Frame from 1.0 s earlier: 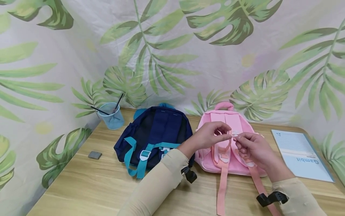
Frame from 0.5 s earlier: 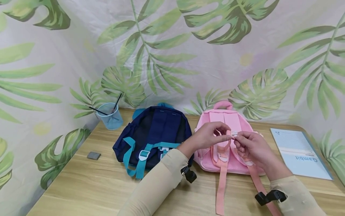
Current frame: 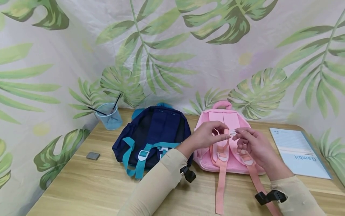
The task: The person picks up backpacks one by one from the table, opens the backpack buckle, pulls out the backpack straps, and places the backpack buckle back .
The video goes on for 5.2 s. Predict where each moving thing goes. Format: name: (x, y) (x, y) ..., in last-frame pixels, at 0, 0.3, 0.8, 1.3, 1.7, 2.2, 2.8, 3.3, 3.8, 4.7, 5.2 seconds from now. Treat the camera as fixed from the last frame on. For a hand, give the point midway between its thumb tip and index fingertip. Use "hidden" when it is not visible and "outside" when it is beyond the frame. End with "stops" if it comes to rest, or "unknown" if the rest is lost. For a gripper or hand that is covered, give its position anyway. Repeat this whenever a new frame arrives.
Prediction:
pink backpack chest strap with white buckle: (229, 136) (229, 137) (230, 138) (230, 140) (231, 140) (231, 139) (232, 138) (237, 140) (242, 146) (242, 149) (241, 150)
left hand: (222, 134) (223, 135) (223, 135) (218, 148) stops
right hand: (228, 130) (226, 131) (226, 133) (227, 133) (230, 132) (233, 130) (234, 129) (245, 131) (255, 140) (254, 150) (253, 152)

